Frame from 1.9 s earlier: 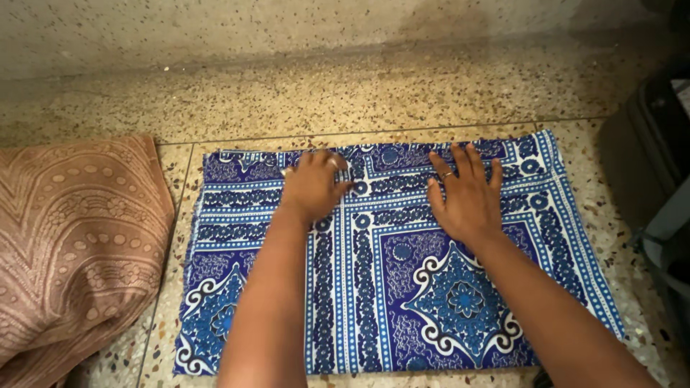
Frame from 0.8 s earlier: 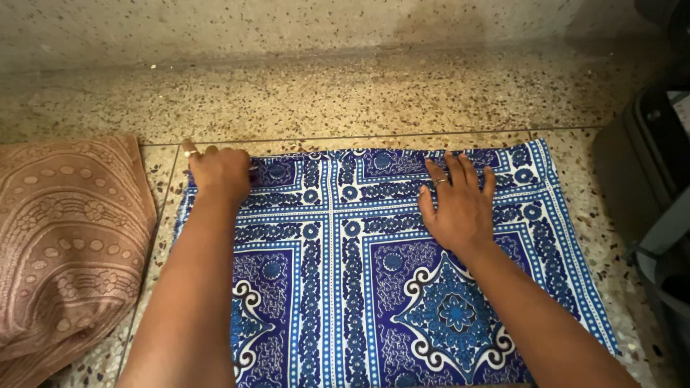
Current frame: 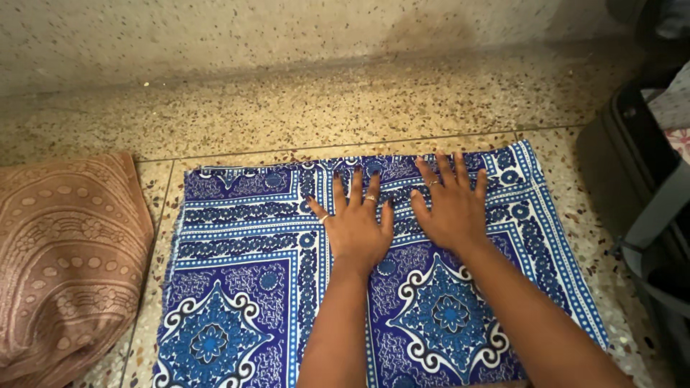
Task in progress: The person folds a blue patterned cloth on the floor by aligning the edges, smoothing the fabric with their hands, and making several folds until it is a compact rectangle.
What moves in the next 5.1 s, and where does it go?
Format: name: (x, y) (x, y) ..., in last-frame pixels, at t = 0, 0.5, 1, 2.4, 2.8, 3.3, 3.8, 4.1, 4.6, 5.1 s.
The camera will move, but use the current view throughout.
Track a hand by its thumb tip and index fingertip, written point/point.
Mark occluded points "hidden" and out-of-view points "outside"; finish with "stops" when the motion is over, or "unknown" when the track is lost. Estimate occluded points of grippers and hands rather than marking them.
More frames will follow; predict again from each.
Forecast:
blue patterned cloth: (369, 272) (369, 272) (369, 272) (362, 282) (328, 218) (370, 236) (373, 247) (368, 241) (376, 239) (369, 250)
left hand: (386, 205)/(373, 176) (383, 202)/(367, 173) (377, 203)/(365, 174) (265, 234)/(263, 219) (158, 167)/(171, 144) (211, 344)/(214, 327) (355, 323)/(346, 305) (308, 310)/(312, 294) (278, 318)/(284, 298) (265, 346)/(262, 315)
right hand: (415, 194)/(423, 158) (490, 192)/(519, 155) (440, 202)/(462, 162) (453, 208)/(460, 177) (527, 137)/(526, 102) (547, 320)/(546, 314) (463, 309)/(445, 280) (531, 307)/(512, 270) (568, 297)/(552, 275) (560, 289)/(557, 273)

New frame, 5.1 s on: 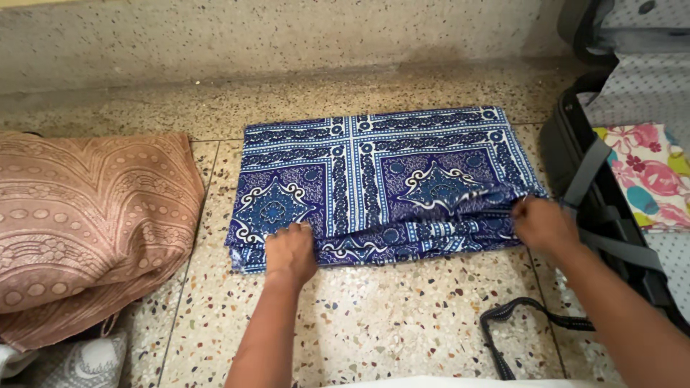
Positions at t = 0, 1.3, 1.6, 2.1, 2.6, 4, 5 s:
blue patterned cloth: (382, 188) (396, 186) (394, 186) (395, 191) (391, 192) (395, 191) (376, 170)
left hand: (306, 253)/(304, 233) (435, 259)/(437, 235) (424, 264)/(421, 251) (348, 256)/(331, 237) (246, 255)/(228, 247) (328, 229)/(319, 208) (282, 221)/(276, 229)
right hand: (517, 221)/(517, 214) (530, 224)/(531, 203) (534, 236)/(523, 209) (543, 234)/(534, 218) (536, 242)/(527, 226) (464, 220)/(487, 193) (486, 198)/(490, 188)

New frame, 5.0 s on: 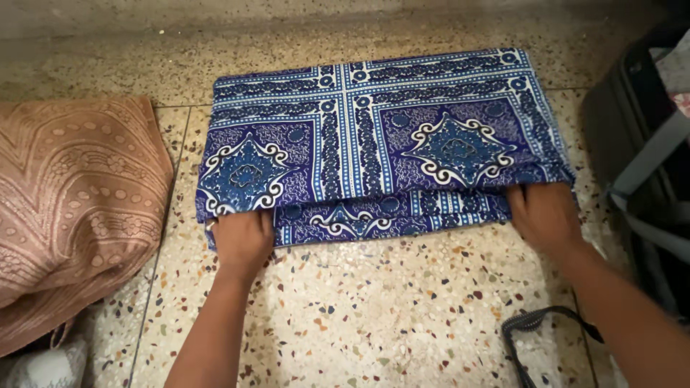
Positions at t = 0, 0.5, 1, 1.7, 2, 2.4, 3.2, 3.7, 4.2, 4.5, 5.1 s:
blue patterned cloth: (382, 149) (397, 157) (394, 162) stops
left hand: (266, 209)/(260, 218) (258, 225)/(252, 210) (261, 230)/(265, 210) (353, 213)/(351, 196) (384, 200)/(372, 169) (286, 205)/(252, 187) (386, 197)/(367, 166) (384, 206)/(366, 173) (387, 216)/(367, 181) (383, 216)/(368, 192) (376, 177)/(368, 144)
right hand: (514, 183)/(518, 170) (545, 201)/(551, 193) (535, 221)/(527, 209) (471, 214)/(479, 209) (407, 197)/(420, 159) (516, 194)/(551, 166) (404, 207)/(416, 170) (518, 187)/(558, 161) (443, 195)/(462, 158) (450, 202)/(473, 169) (432, 153)/(457, 117)

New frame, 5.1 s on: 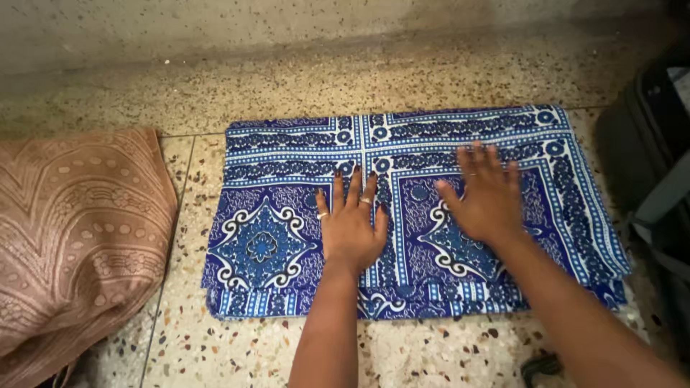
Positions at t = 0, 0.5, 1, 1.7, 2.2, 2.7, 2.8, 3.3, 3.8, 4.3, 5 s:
left hand: (380, 211)/(371, 175) (381, 210)/(370, 173) (379, 211)/(365, 173) (378, 206)/(365, 172) (260, 213)/(219, 204) (368, 168)/(355, 133) (397, 158)/(394, 127) (297, 151)/(273, 128) (333, 164)/(302, 138) (367, 174)/(351, 151) (366, 173)/(347, 149)
right hand: (439, 184)/(465, 145) (498, 151)/(545, 132) (465, 132)/(486, 107) (389, 194)/(405, 162) (389, 196)/(406, 163) (386, 196)/(401, 163) (386, 198)/(401, 165) (386, 196)/(402, 163) (387, 197)/(402, 164) (387, 192)/(395, 155) (524, 162)/(561, 139)

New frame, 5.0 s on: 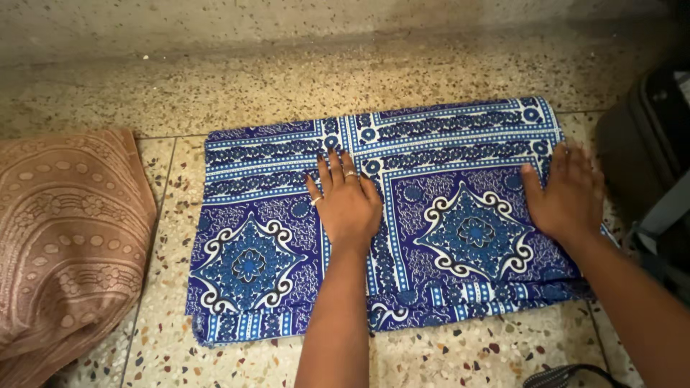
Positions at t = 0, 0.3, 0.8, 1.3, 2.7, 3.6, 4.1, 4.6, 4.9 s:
blue patterned cloth: (394, 220) (394, 220) (394, 220) (394, 220) (394, 220) (404, 212) (402, 231) (353, 234) (348, 226)
left hand: (361, 178)/(340, 152) (359, 181)/(339, 155) (363, 202)/(346, 170) (283, 258)/(249, 231) (285, 257)/(249, 229) (279, 257)/(246, 230) (485, 286)/(473, 237) (508, 309)/(493, 272) (505, 317)/(490, 289)
right hand: (528, 167)/(566, 142) (518, 177)/(557, 153) (441, 231)/(455, 188) (531, 227)/(557, 190) (536, 223)/(563, 190) (570, 203)/(597, 200) (573, 181)/(574, 153) (391, 233)/(399, 174) (387, 220)/(386, 171)

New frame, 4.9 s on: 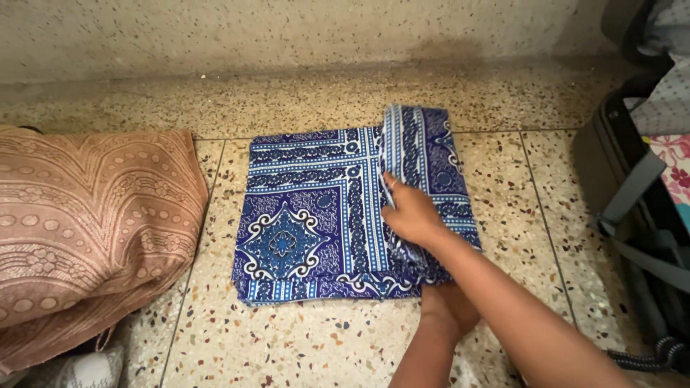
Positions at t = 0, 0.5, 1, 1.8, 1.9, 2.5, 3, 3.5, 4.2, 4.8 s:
left hand: (484, 295)/(474, 274) (453, 326)/(435, 313) (375, 158)/(373, 158) (376, 125)/(377, 120) (367, 122)/(367, 111) (402, 147)/(396, 125) (392, 185)/(370, 165) (409, 195)/(394, 174) stops
right hand: (389, 210)/(390, 172) (385, 212)/(383, 179) (407, 208)/(415, 172) (403, 211)/(401, 182) (403, 212)/(402, 183) (400, 210)/(403, 183) (406, 216)/(413, 180) (405, 211)/(402, 177) (397, 145)/(418, 119) (430, 210)/(449, 181)

